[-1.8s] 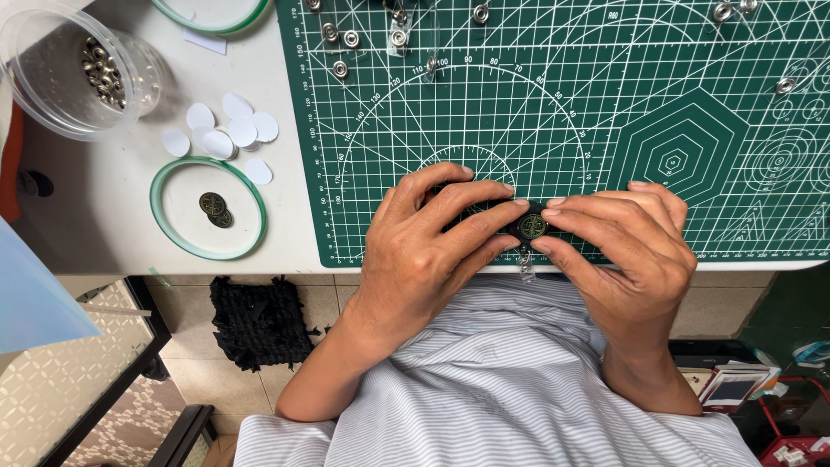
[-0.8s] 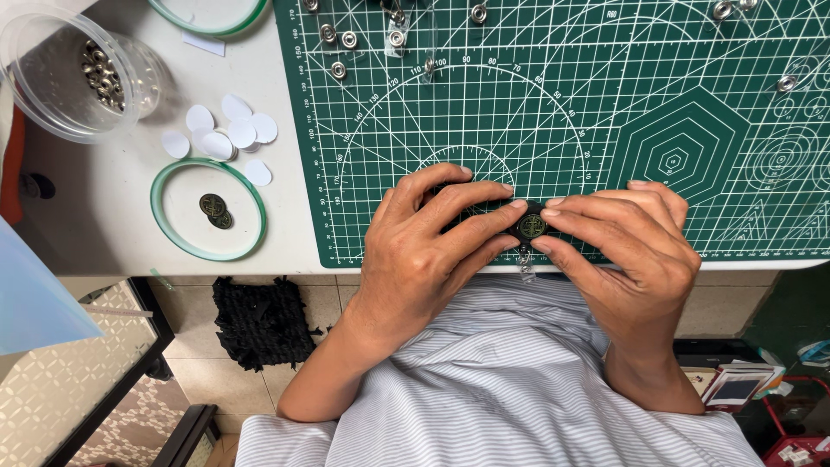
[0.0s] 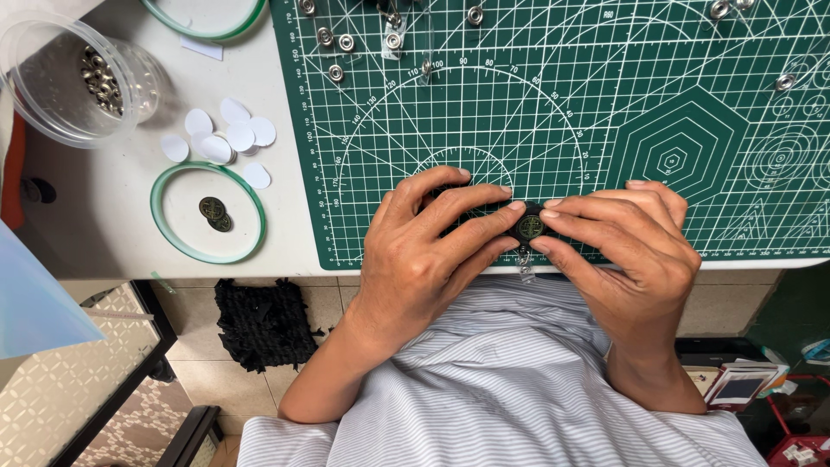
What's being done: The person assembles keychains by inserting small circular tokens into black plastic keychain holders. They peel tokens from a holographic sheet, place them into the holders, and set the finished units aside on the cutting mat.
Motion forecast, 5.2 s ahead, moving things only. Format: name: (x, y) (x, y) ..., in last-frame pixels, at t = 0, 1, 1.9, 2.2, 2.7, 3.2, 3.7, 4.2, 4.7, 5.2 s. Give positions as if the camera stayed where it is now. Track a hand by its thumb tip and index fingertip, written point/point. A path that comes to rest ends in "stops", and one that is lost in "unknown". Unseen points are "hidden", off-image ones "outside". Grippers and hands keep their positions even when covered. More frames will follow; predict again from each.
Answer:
black round keychain holder with token and clip: (528, 224) (530, 225) (530, 224) (528, 224) (527, 222) (528, 221) (523, 220) (524, 214) (523, 196) (516, 187)
left hand: (514, 245)/(518, 209) (514, 250)/(518, 220) (506, 250)/(523, 233) (505, 249)/(522, 234) (504, 246)/(521, 230) (502, 245)/(518, 228) (500, 244)/(517, 226) (489, 232)/(519, 206) (486, 215)/(516, 190) (482, 209)/(505, 186)
right hand: (535, 242)/(551, 226) (533, 243)/(551, 226) (535, 239)/(551, 227) (537, 237)/(550, 227) (533, 237)/(547, 222) (532, 239)/(545, 230) (523, 243)/(529, 228) (523, 235)/(530, 221) (524, 216)/(530, 207) (519, 200)/(525, 177)

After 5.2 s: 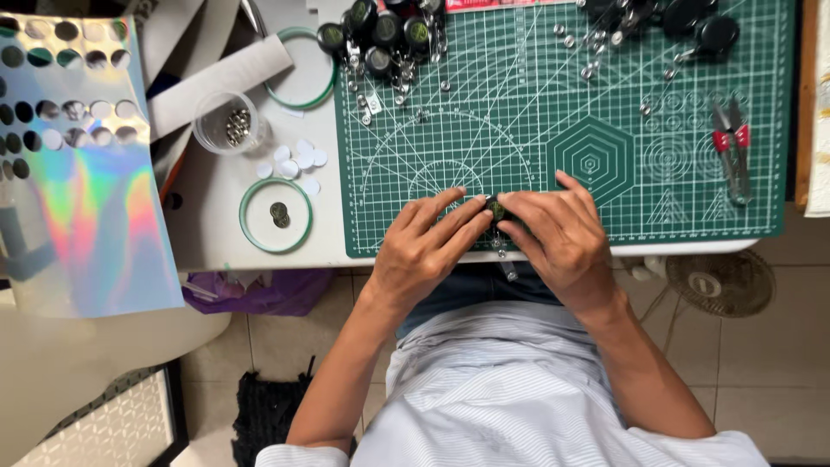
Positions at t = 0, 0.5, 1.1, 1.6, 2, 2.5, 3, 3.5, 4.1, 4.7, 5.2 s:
black round keychain holder with token and clip: (495, 209) (496, 221) (496, 213) (499, 217) (494, 213) (497, 214) (498, 204) (528, 155) (520, 142) (509, 142) (499, 137)
left hand: (473, 228)/(486, 206) (485, 235)/(488, 202) (474, 232)/(489, 213) (478, 235)/(488, 219) (475, 230)/(482, 213) (481, 231)/(489, 206) (484, 222)/(488, 184) (511, 165)/(512, 135) (507, 151)/(507, 124) (495, 142)/(498, 121) (493, 147)/(490, 118)
right hand: (501, 222)/(501, 201) (499, 236)/(502, 214) (502, 232)/(503, 220) (503, 236)/(507, 222) (502, 231)/(500, 208) (503, 231)/(500, 208) (500, 220)/(508, 186) (541, 172)/(542, 125) (534, 137)/(524, 112) (524, 143)/(516, 114) (515, 148)/(512, 106)

